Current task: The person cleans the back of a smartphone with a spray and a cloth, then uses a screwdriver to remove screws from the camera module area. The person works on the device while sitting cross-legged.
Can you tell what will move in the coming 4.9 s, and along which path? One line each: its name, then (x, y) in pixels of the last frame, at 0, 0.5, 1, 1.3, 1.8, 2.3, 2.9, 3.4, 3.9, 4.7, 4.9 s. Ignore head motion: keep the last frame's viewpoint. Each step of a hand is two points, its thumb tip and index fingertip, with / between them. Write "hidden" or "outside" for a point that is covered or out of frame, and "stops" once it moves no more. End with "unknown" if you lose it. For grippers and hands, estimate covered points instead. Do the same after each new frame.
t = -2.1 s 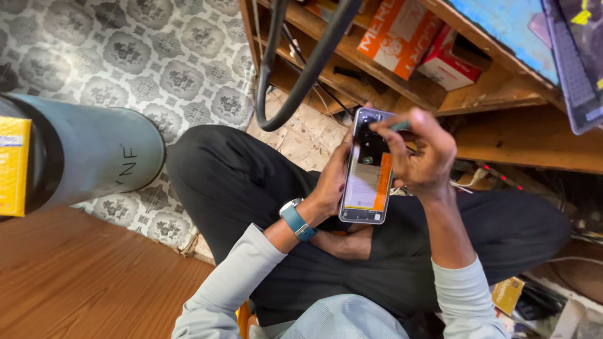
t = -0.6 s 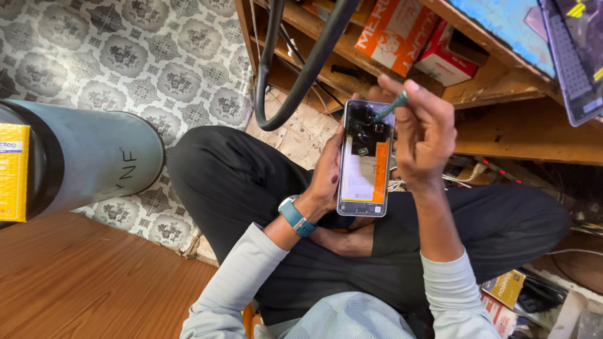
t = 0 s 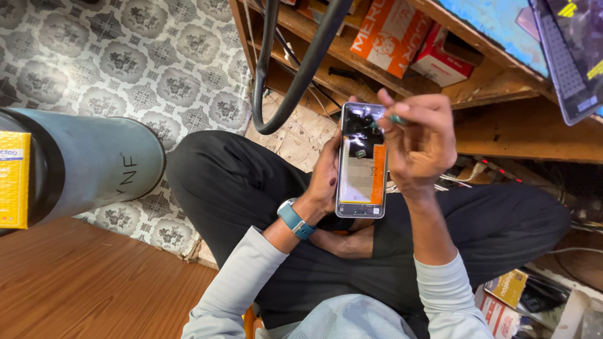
smartphone with back cover removed: (363, 161) (364, 159) (363, 159) (364, 157) (366, 159) (365, 158) (373, 167) stops
teal precision screwdriver: (393, 121) (397, 109) (426, 103) (373, 160) (400, 136) (416, 139) (467, 101) (451, 110) (437, 111) (420, 120) (428, 121)
left hand: (340, 127)/(356, 102) (339, 130)/(355, 101) (338, 129)/(353, 99) (338, 127)/(353, 98) (340, 131)/(353, 102) (339, 128)/(353, 99) (348, 133)/(376, 111) (350, 137)/(379, 119) (346, 137)/(371, 110) (344, 137)/(380, 125) (348, 135)/(383, 124)
right hand: (387, 115)/(404, 97) (390, 109)/(424, 83) (401, 116)/(462, 76) (369, 166)/(364, 144) (378, 127)/(382, 113) (383, 130)/(390, 120) (445, 108)/(506, 90) (428, 115)/(498, 105) (412, 113)/(477, 99) (414, 115)/(452, 100) (416, 123)/(449, 105)

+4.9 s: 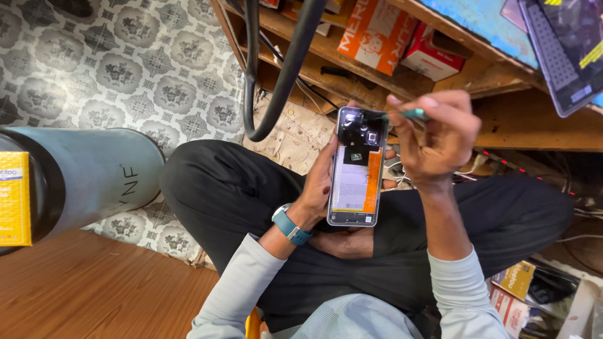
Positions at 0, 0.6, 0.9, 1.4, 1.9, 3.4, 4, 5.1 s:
teal precision screwdriver: (408, 114) (406, 111) (398, 107) (401, 103) (409, 100) (400, 137) (402, 121) (406, 131)
left hand: (333, 133)/(368, 119) (336, 135)/(368, 119) (334, 133)/(362, 112) (332, 133)/(355, 105) (332, 132)/(361, 112) (334, 130)/(350, 101) (333, 133)/(352, 102) (326, 129)/(345, 98)
right hand: (397, 117)/(427, 96) (402, 108)/(426, 95) (401, 106)/(423, 92) (405, 101)/(425, 82) (410, 101)/(438, 80) (374, 146)/(378, 132) (383, 120)/(389, 108) (386, 148)/(391, 129)

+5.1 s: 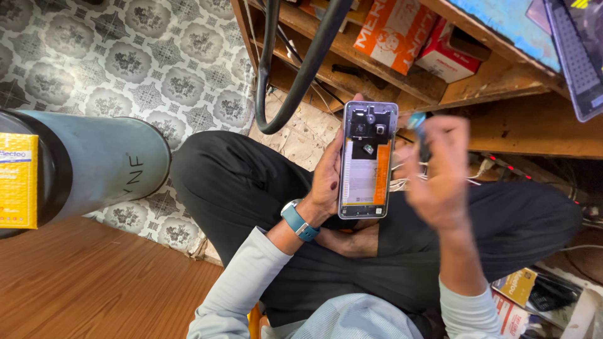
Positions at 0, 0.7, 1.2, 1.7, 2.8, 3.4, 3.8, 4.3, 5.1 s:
teal precision screwdriver: (420, 134) (460, 116) (450, 117) (425, 117) (428, 112) (433, 106) (429, 109) (436, 111) (420, 128)
left hand: (338, 129)/(359, 99) (345, 133)/(368, 104) (345, 135)/(368, 104) (343, 132)/(382, 124) (342, 134)/(366, 106) stops
right hand: (399, 150)/(405, 131) (437, 114)/(508, 110) (428, 118)/(493, 110) (412, 122)/(453, 110) (429, 110)/(453, 94) (439, 106)/(466, 86) (429, 108)/(460, 90) (424, 111)/(474, 89) (411, 126)/(414, 118)

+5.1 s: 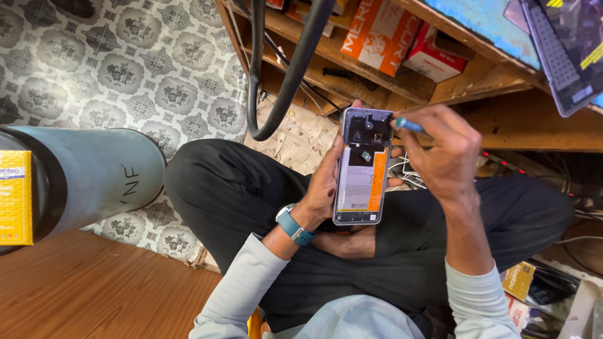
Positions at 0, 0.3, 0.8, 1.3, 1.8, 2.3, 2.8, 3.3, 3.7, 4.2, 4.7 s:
teal precision screwdriver: (411, 126) (384, 131) (410, 122) (389, 135) (397, 122) (441, 97) (429, 104) (398, 117) (405, 115) (399, 118) (399, 111)
left hand: (336, 135)/(356, 105) (339, 137)/(357, 107) (339, 136)/(361, 107) (343, 138)/(361, 108) (341, 136)/(363, 111) (342, 138)/(359, 108) (345, 141)/(363, 110) (346, 142)/(360, 111) (347, 143)/(363, 114) (346, 138)/(363, 110) (344, 139)/(358, 109)
right hand: (402, 125)/(404, 117) (393, 135)/(398, 121) (403, 126)/(408, 113) (396, 140)/(402, 122) (393, 138)/(400, 118) (433, 107)/(490, 72) (414, 110)/(468, 91) (392, 126)/(422, 104) (391, 117)/(426, 95) (397, 116)/(422, 102) (393, 121)/(421, 96)

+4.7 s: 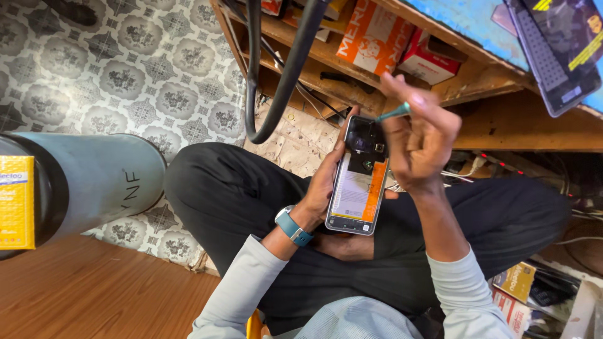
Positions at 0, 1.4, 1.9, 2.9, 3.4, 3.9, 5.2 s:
teal precision screwdriver: (394, 112) (393, 100) (401, 100) (370, 137) (390, 122) (376, 179) (429, 140)
left hand: (340, 140)/(355, 110) (340, 138)/(353, 107) (342, 138)/(354, 105) (347, 141)/(354, 106) (342, 140)/(354, 109) (333, 139)/(341, 105) (339, 143)/(349, 107)
right hand: (388, 121)/(416, 97) (389, 105)/(422, 82) (383, 112)/(434, 83) (374, 135)/(379, 124) (382, 136)/(386, 110) (362, 166)/(370, 154) (401, 120)/(408, 114)

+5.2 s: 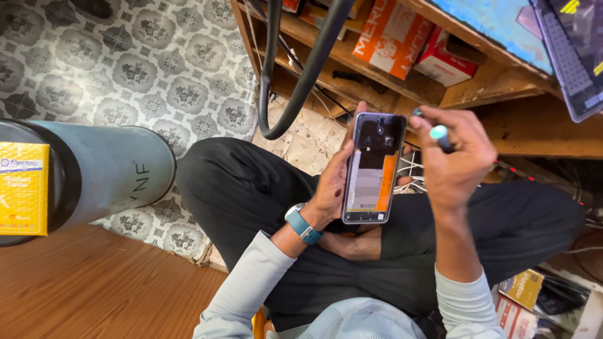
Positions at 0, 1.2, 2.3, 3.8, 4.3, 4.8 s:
smartphone with back cover removed: (374, 169) (373, 166) (374, 166) (372, 180) stops
teal precision screwdriver: (442, 138) (418, 153) (431, 160) (423, 115) (412, 121) (420, 111)
left hand: (351, 140)/(362, 106) (349, 138)/(360, 103) (349, 139)/(360, 105) (358, 151)/(377, 116) (359, 151)/(375, 117) (357, 150)/(382, 125)
right hand: (414, 118)/(422, 113) (402, 134)/(409, 125) (418, 134)/(426, 126) (406, 121)/(462, 99) (399, 126)/(448, 104) (402, 119)/(456, 94)

